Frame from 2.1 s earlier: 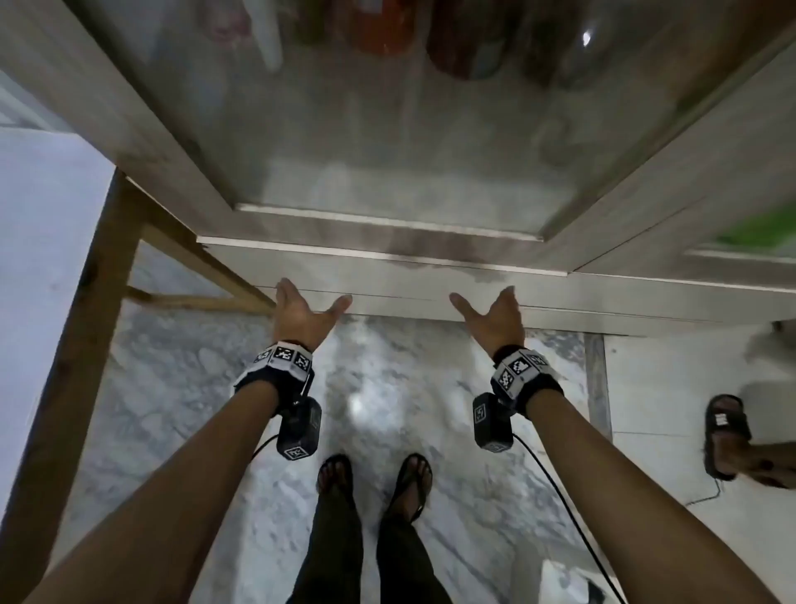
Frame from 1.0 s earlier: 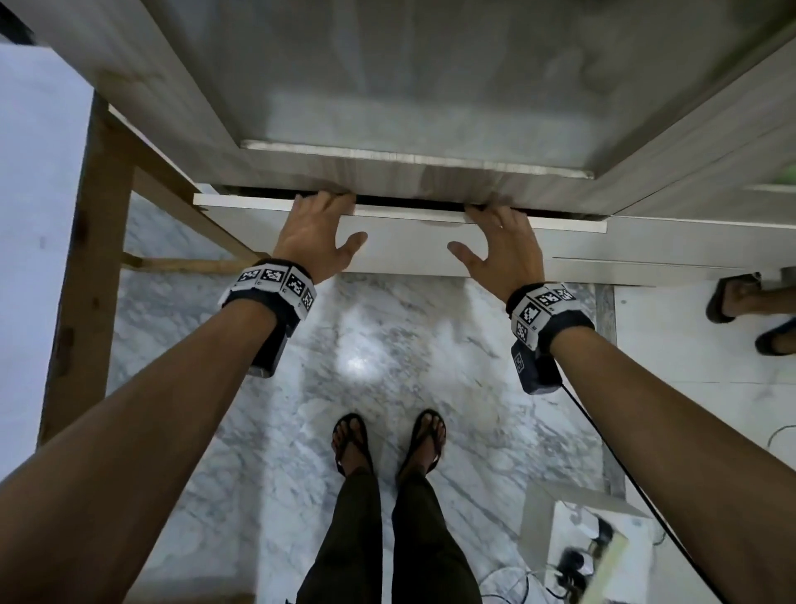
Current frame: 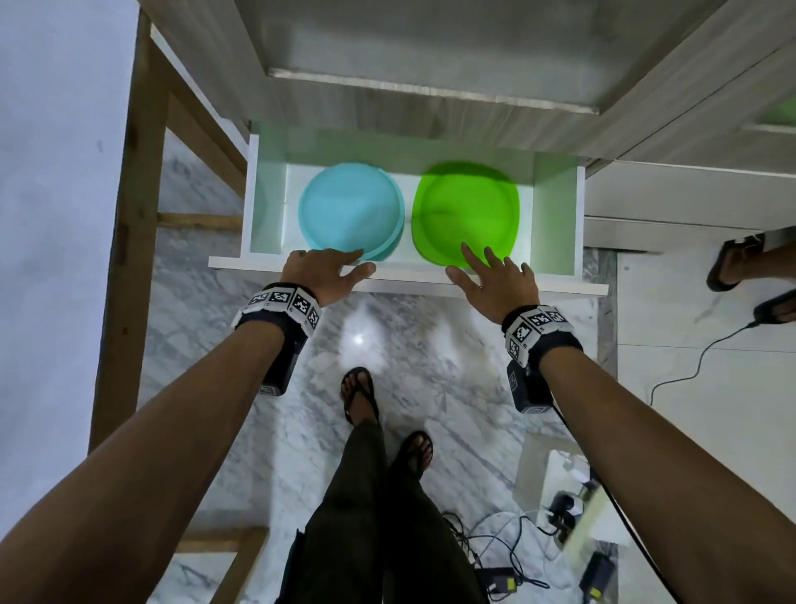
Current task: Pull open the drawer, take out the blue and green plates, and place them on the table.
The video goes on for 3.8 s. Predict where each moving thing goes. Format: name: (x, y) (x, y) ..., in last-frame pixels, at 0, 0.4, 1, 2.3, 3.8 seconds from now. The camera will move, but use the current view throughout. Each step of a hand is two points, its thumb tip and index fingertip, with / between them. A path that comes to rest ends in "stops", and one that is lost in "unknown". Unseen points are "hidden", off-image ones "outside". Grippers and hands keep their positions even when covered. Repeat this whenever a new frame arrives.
white wooden drawer: (409, 214) (409, 242) (410, 243) (408, 256) (408, 256)
round blue plate: (351, 209) (351, 209) (351, 209) (353, 256) hidden
green squarish plate: (465, 215) (465, 215) (465, 215) (453, 267) outside
left hand: (370, 264)/(360, 250) (372, 337)/(357, 321) (372, 326)/(350, 312) (379, 253)/(359, 221) unknown
right hand: (451, 272)/(463, 248) (448, 337)/(458, 325) (444, 328)/(465, 317) (427, 237)/(437, 222) unknown

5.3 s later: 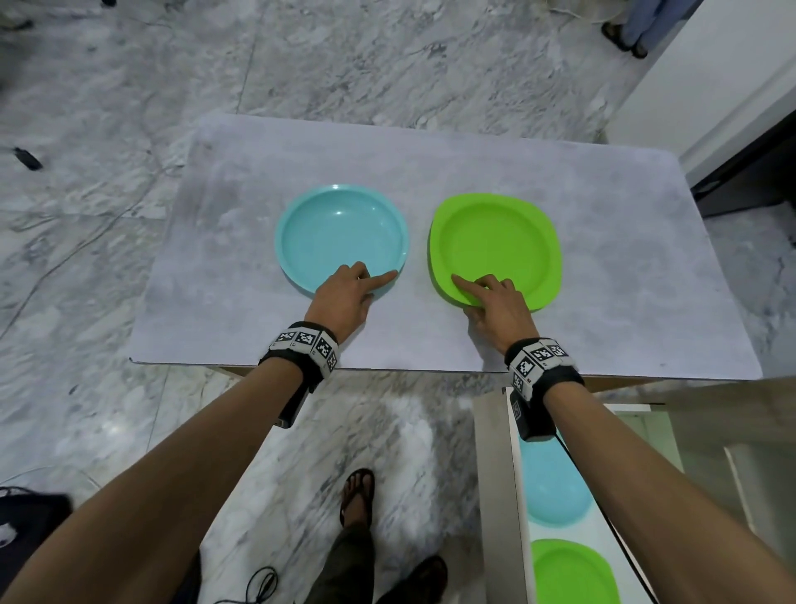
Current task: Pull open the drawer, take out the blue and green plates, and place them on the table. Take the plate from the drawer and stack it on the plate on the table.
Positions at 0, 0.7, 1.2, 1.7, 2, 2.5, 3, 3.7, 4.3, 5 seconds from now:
round blue plate: (341, 239) (352, 256) (352, 256) (352, 256) (352, 256) (352, 256) (352, 256) (352, 256) (352, 256) hidden
green squarish plate: (495, 250) (477, 258) (477, 258) (477, 258) (477, 258) (477, 258) (477, 258) (477, 258) (477, 258) hidden
round blue plate: (552, 479) (552, 479) (552, 479) (553, 483) (559, 487) (590, 502) (627, 454) (371, 236) (338, 237) (336, 240)
green squarish plate: (572, 578) (572, 578) (572, 578) (569, 601) outside outside (739, 549) (563, 243) (502, 245) (498, 252)
left hand: (370, 295)/(391, 273) (602, 455)/(610, 418) (583, 512)/(601, 489) (581, 524)/(599, 494) (585, 528)/(600, 506) (609, 519)/(629, 511) (666, 455)/(683, 420) (396, 247)/(416, 196) (354, 278)/(381, 257) (362, 292)/(365, 283)
right hand: (470, 310)/(457, 277) (625, 478)/(664, 464) (601, 599)/outside (588, 571)/(610, 588) (591, 575)/(619, 578) (632, 592)/(646, 568) (736, 517)/(757, 468) (555, 261)/(531, 205) (499, 305)/(467, 269) (462, 308)/(470, 298)

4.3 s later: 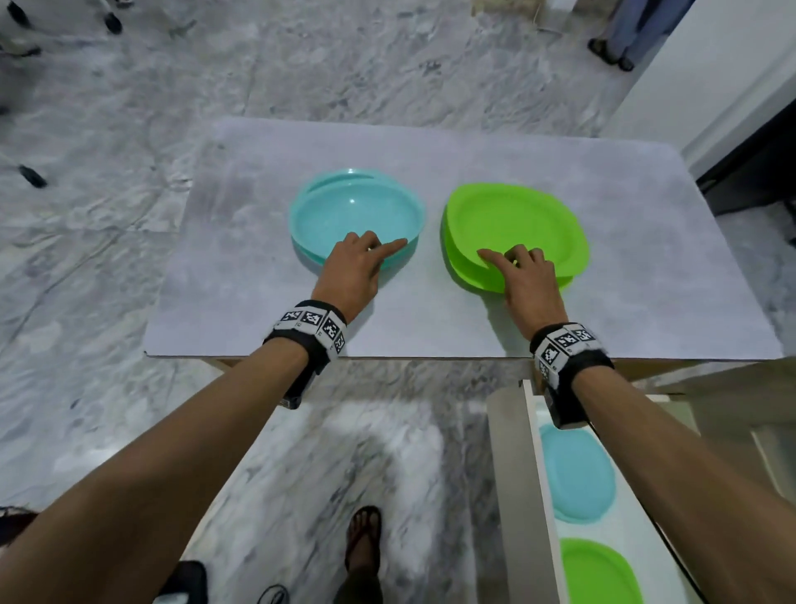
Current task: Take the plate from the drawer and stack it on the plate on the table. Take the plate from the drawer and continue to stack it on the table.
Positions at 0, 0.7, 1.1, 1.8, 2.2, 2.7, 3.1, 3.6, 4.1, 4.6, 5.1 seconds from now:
round blue plate: (357, 222) (354, 226) (354, 233) (387, 239) stops
green squarish plate: (516, 233) (511, 241) (510, 246) (487, 244) stops
round blue plate: (576, 473) (576, 473) (576, 473) (576, 473) (576, 473) (576, 473) (582, 481) (584, 494) (594, 492) (647, 501) (739, 326)
green squarish plate: (599, 577) (599, 577) (599, 577) (599, 577) (599, 577) (599, 577) outside outside outside outside outside
left hand: (374, 263)/(399, 243) (380, 279)/(382, 271) (379, 286)/(380, 277) (550, 357)/(558, 314) (646, 500)/(657, 466) (599, 512)/(621, 477) (608, 518)/(619, 479) (616, 531)/(617, 494) (623, 529)/(626, 510) (667, 507)/(685, 500) (769, 313)/outside
right hand: (517, 289)/(484, 254) (480, 294)/(487, 285) (484, 303)/(489, 293) (588, 361)/(610, 329) (669, 551)/(689, 543) (614, 582)/(641, 587) (612, 582)/(637, 587) (613, 581)/(640, 571) (631, 581)/(641, 565) (714, 600)/(726, 564) outside

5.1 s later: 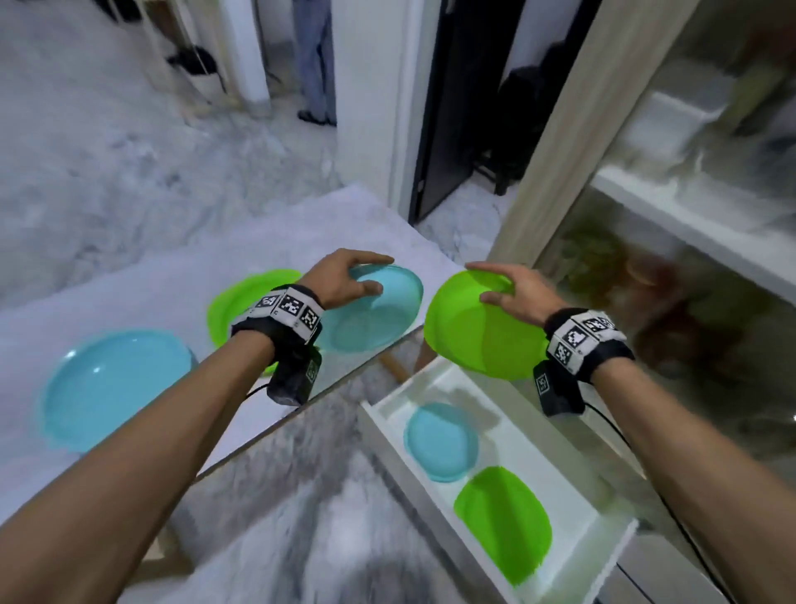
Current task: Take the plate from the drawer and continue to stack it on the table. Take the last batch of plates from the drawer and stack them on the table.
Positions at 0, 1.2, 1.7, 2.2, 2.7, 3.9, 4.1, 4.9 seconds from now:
round blue plate: (368, 308) (93, 393) (91, 391) (88, 394) (125, 394) stops
green squarish plate: (488, 324) (249, 316) (256, 320) (256, 322) (260, 334) stops
green squarish plate: (504, 523) (504, 523) (504, 523) (504, 523) (504, 523) (498, 506) (499, 505) (512, 494)
left hand: (381, 291)/(391, 263) (146, 424)/(156, 399) (150, 424)/(156, 405) (161, 426)/(155, 403) (405, 415)/(403, 393) (466, 450)/(470, 421) (468, 454)/(470, 429) (469, 437)/(479, 428)
right hand: (477, 301)/(466, 265) (270, 362)/(252, 349) (260, 372)/(261, 355) (260, 374)/(261, 346) (445, 416)/(456, 391) (496, 482)/(516, 471) (496, 481)/(515, 468) (510, 471)/(514, 449)

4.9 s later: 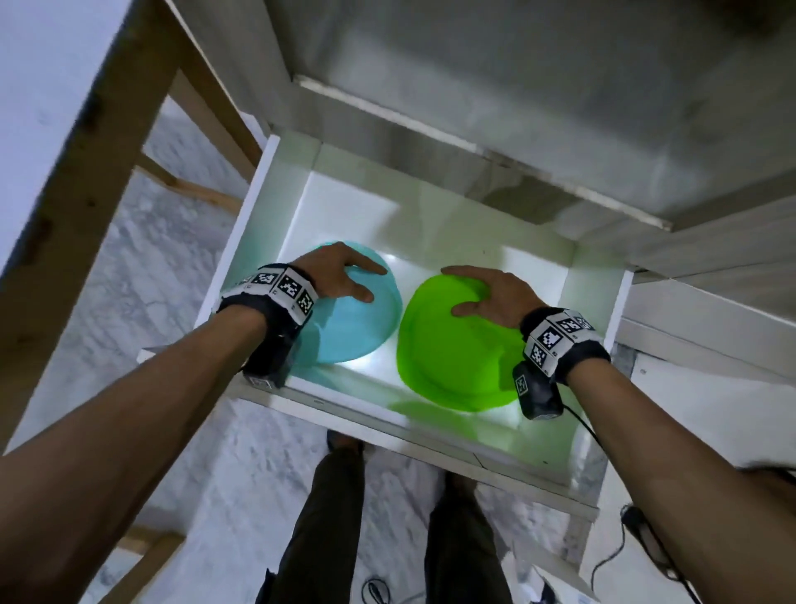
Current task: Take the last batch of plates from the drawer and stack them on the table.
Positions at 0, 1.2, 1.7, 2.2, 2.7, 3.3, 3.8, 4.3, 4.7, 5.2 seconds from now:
round blue plate: (342, 305) hidden outside outside outside outside stops
green squarish plate: (465, 342) hidden outside outside outside outside stops
green squarish plate: hidden (434, 344) (434, 344) (434, 344) (434, 344) (434, 344) (434, 344) (434, 344) (434, 344) (450, 337)

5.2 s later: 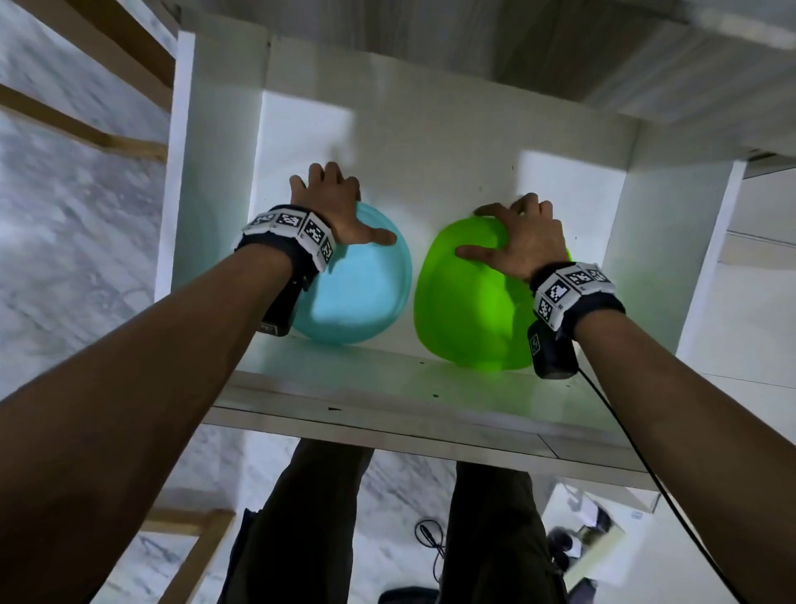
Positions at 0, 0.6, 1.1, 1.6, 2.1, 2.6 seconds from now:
round blue plate: (342, 273) (312, 309) hidden hidden hidden hidden
green squarish plate: (486, 293) (514, 299) hidden hidden hidden hidden
left hand: (394, 238)/(353, 203) (352, 262)/(349, 222) unknown
right hand: (460, 247)/(482, 211) (480, 256)/(439, 204) unknown

